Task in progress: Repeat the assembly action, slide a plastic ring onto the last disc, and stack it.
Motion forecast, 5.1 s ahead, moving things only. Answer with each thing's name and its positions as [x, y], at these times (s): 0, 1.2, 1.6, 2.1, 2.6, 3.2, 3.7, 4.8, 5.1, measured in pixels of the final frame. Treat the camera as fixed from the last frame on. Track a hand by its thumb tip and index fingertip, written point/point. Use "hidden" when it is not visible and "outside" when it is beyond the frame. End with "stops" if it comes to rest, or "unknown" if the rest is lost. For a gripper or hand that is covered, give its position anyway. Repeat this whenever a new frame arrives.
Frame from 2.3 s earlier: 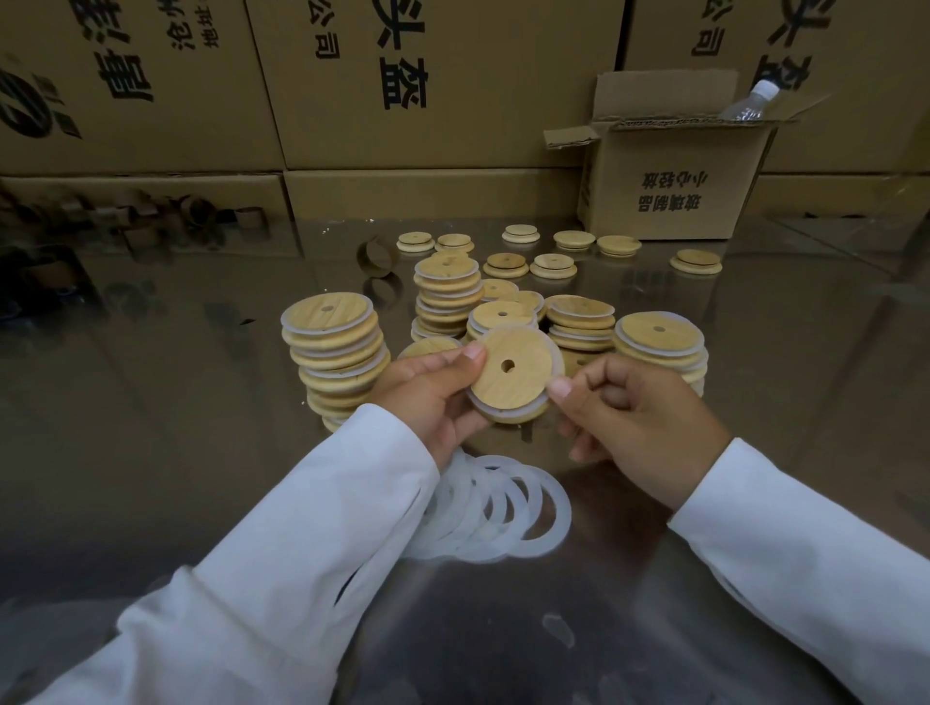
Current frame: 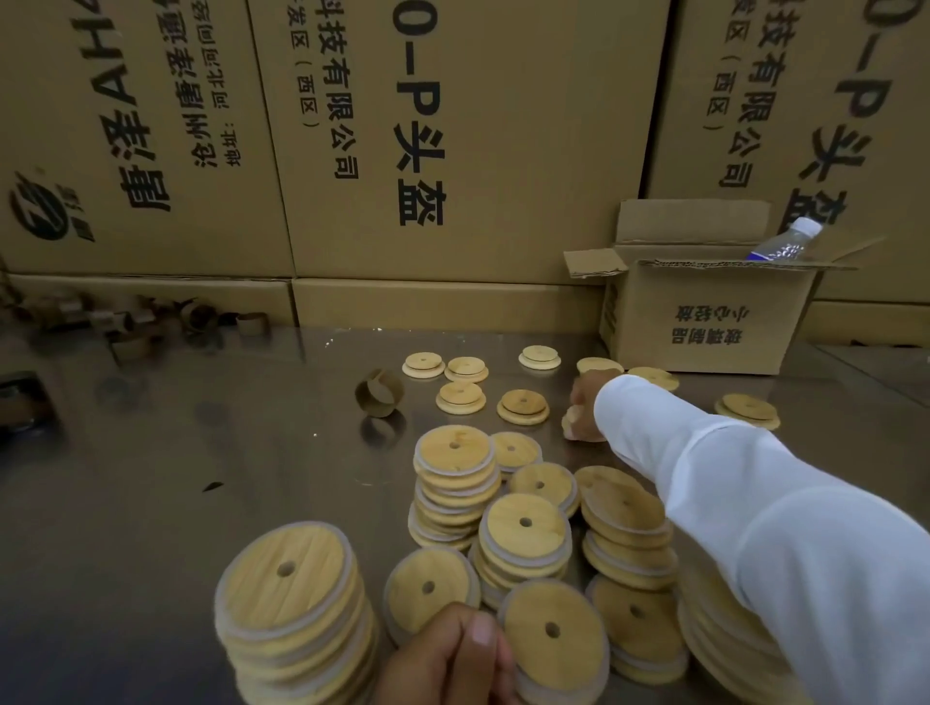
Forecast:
round wooden disc with hole: [577, 423] outside outside outside outside outside outside outside outside
left hand: [486, 614]/[511, 703] [454, 630]/[470, 633] [464, 635]/[476, 632] [464, 635]/[473, 622] [502, 665]/[515, 662] outside [539, 702]/[566, 693] outside outside
right hand: [561, 428]/[578, 403] outside outside outside outside outside [642, 687]/outside outside outside

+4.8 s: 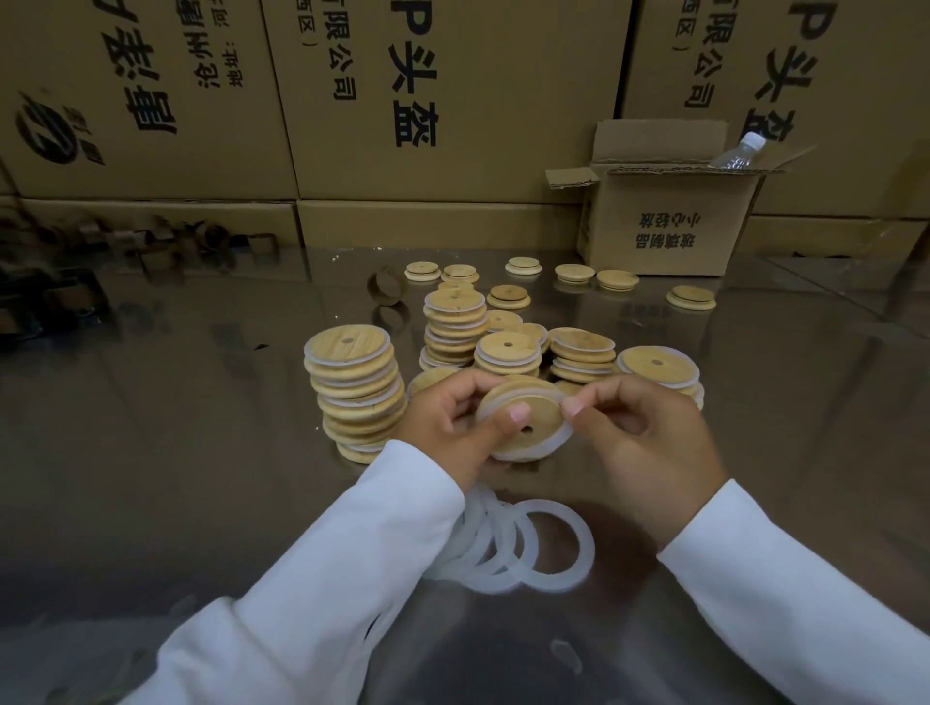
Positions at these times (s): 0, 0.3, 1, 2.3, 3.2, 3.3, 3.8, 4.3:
round wooden disc with hole: [525, 422] [520, 420] [531, 430] [536, 423] [517, 407] stops
left hand: [525, 407]/[523, 400] [516, 402]/[517, 395] [522, 404]/[529, 404] [528, 408]/[529, 393] [499, 389]/[509, 377] stops
right hand: [559, 396]/[563, 406] [548, 401]/[563, 394] [568, 397]/[570, 412] [575, 383]/[576, 400] [559, 386]/[558, 400] [558, 388]/[557, 399] [556, 398]/[555, 405] [561, 403]/[561, 411]

